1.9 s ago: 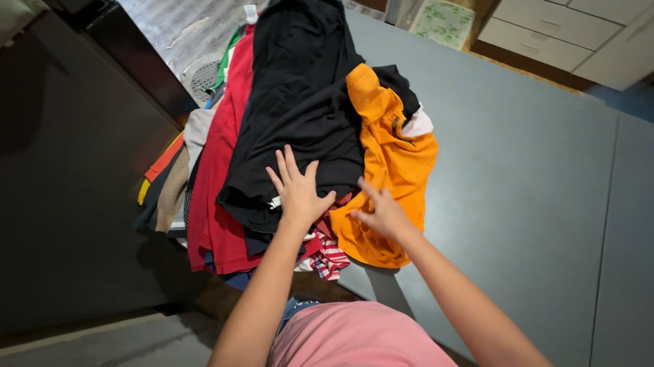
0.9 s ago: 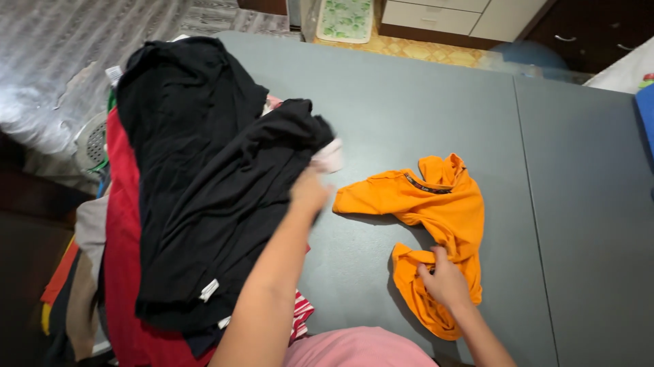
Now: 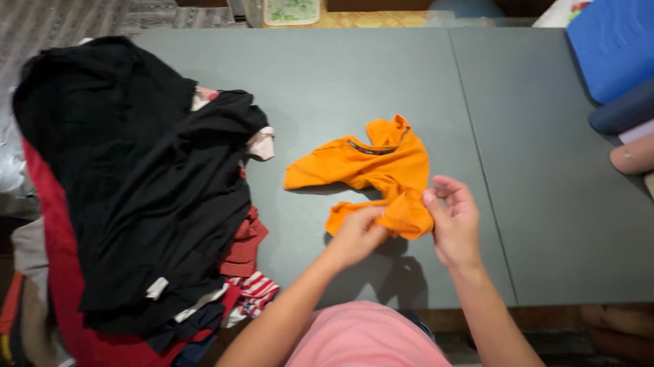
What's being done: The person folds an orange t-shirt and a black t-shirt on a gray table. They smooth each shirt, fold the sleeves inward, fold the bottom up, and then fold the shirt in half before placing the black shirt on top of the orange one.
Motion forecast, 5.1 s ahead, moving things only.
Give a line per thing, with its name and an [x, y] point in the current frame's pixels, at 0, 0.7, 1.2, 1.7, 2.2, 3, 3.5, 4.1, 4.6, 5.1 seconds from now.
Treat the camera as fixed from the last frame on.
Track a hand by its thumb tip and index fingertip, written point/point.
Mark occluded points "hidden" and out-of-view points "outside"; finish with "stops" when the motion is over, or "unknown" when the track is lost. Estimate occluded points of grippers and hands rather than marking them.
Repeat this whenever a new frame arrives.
orange t-shirt: [386, 175] [407, 210] [408, 216] [420, 235] [429, 226] [437, 224] [434, 247] [423, 240] [438, 209] [405, 218]
left hand: [388, 230]/[398, 218] [404, 208]/[413, 209] [450, 259]/[439, 215] [446, 243]/[434, 208] [427, 224]/[421, 198] [461, 251]/[462, 232] [422, 245]/[429, 217] [427, 222]/[438, 175] [317, 196]/[336, 176] [378, 235]/[395, 233]
right hand: [424, 197]/[430, 182] [472, 277]/[478, 219] [480, 203]/[484, 191] [466, 247]/[455, 226] [470, 214]/[469, 200] [475, 192]/[486, 172] [497, 194]/[462, 187] [453, 223]/[428, 206] [594, 159]/[575, 154] [454, 230]/[445, 218]

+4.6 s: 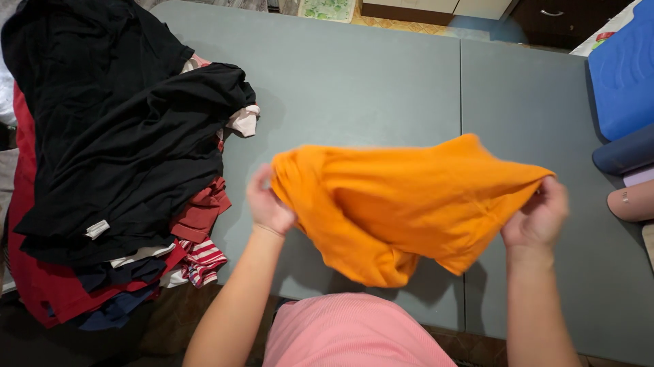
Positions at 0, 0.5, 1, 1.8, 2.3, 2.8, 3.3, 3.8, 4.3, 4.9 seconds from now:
orange t-shirt: [393, 204] [372, 214] [383, 225] [365, 225] [360, 226] [340, 228] [343, 221] [354, 229] [353, 213] [379, 199]
left hand: [280, 170]/[304, 157] [341, 226]/[360, 228] [328, 227]/[318, 217] [347, 208]/[360, 190] [307, 208]/[328, 194] [328, 226]/[343, 195] [364, 231]/[370, 215] [339, 226]/[346, 204] [277, 217]/[295, 211] [340, 211]/[344, 229]
right hand: [550, 179]/[533, 172] [416, 234]/[411, 222] [452, 202]/[443, 202] [400, 223]/[387, 216] [439, 199]/[414, 203] [392, 235]/[394, 204] [387, 231]/[376, 216] [437, 200]/[425, 196] [473, 179]/[483, 163] [328, 224]/[349, 182]

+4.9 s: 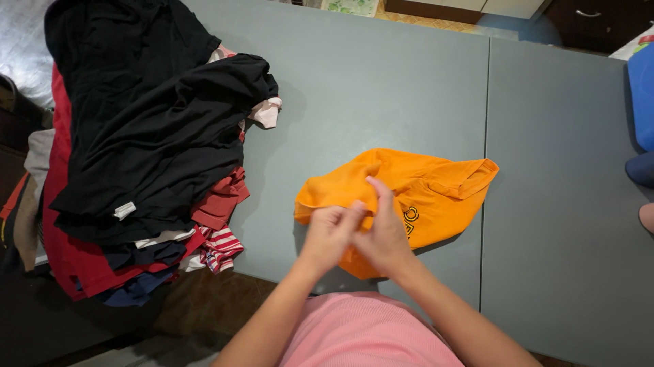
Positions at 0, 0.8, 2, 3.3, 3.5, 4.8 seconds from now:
orange t-shirt: [399, 199] [387, 213] [384, 206] [378, 201] [379, 203] [419, 182]
left hand: [359, 208]/[361, 227] [307, 213]/[308, 201] [296, 204]/[300, 186] [285, 188]/[291, 178] [329, 181]/[336, 182] [442, 287]/[440, 285]
right hand: [347, 221]/[370, 180] [471, 232]/[472, 231] [472, 220]/[462, 206] [462, 223]/[462, 207] [422, 207]/[413, 194] [561, 193]/[577, 182]

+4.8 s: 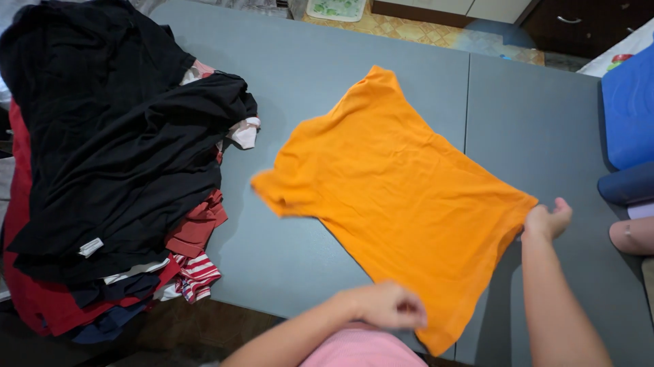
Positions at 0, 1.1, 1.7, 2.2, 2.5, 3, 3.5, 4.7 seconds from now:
orange t-shirt: [399, 199] [367, 228] [360, 228] [354, 218] [337, 212] [330, 207] stops
left hand: [416, 320]/[414, 314] [293, 215]/[280, 191] [270, 154]/[269, 168] [298, 164]/[302, 167] [282, 164]/[279, 161] [253, 154]/[232, 148] [288, 134]/[290, 121] [310, 148]/[294, 117]
right hand: [543, 210]/[559, 199] [448, 239]/[469, 221] [443, 214]/[451, 205] [305, 114]/[304, 105] [288, 114]/[295, 102] [303, 91]/[310, 95] [300, 103]/[302, 110] [302, 108]/[292, 87]

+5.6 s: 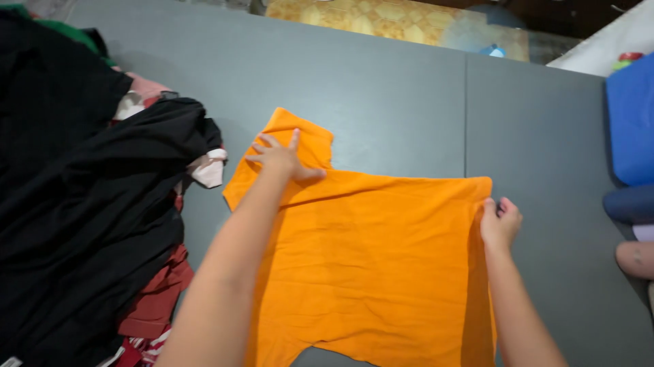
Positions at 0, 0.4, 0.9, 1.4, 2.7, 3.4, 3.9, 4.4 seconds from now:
left hand: [322, 177]/[294, 129] [258, 211]/[228, 206] [242, 217]/[222, 212] [302, 200]/[303, 191] [247, 241]/[234, 238] [226, 265]/[202, 256] [231, 305]/[225, 309] [222, 333]/[198, 318]
right hand: [493, 200]/[509, 199] [486, 200]/[491, 206] [513, 223]/[514, 228] [494, 208]/[501, 210] [492, 260]/[499, 254] [503, 285]/[504, 297] [499, 316]/[506, 303] [501, 346]/[500, 350]

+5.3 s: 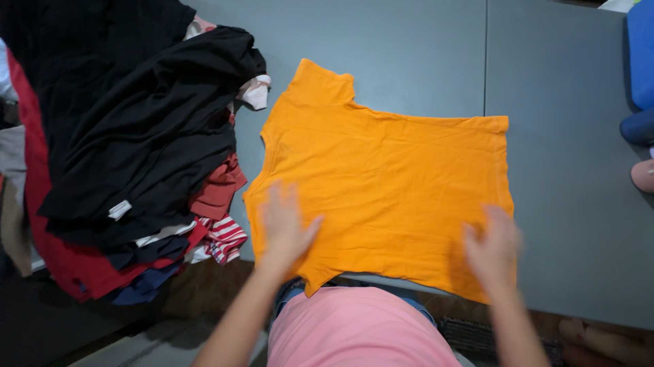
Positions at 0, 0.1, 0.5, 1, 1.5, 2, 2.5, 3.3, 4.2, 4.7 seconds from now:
orange t-shirt: [380, 194] [379, 194] [377, 197] [374, 200] [375, 197] [386, 171] [390, 165] [374, 166] [375, 172] [387, 175]
left hand: [320, 221]/[291, 185] [350, 216]/[329, 179] [289, 239]/[248, 215] [328, 178]/[308, 149] [335, 141]/[312, 115] [342, 127]/[321, 100] [293, 186]/[265, 165] [268, 222]/[261, 221] [282, 198]/[278, 181] [295, 220]/[292, 198]
right hand: [467, 227]/[487, 206] [414, 218]/[429, 194] [441, 275]/[474, 248] [421, 192]/[435, 168] [449, 149]/[471, 130] [455, 128]/[479, 110] [458, 213]/[479, 190] [279, 210]/[269, 205] [313, 279]/[308, 264] [331, 261]/[323, 257]

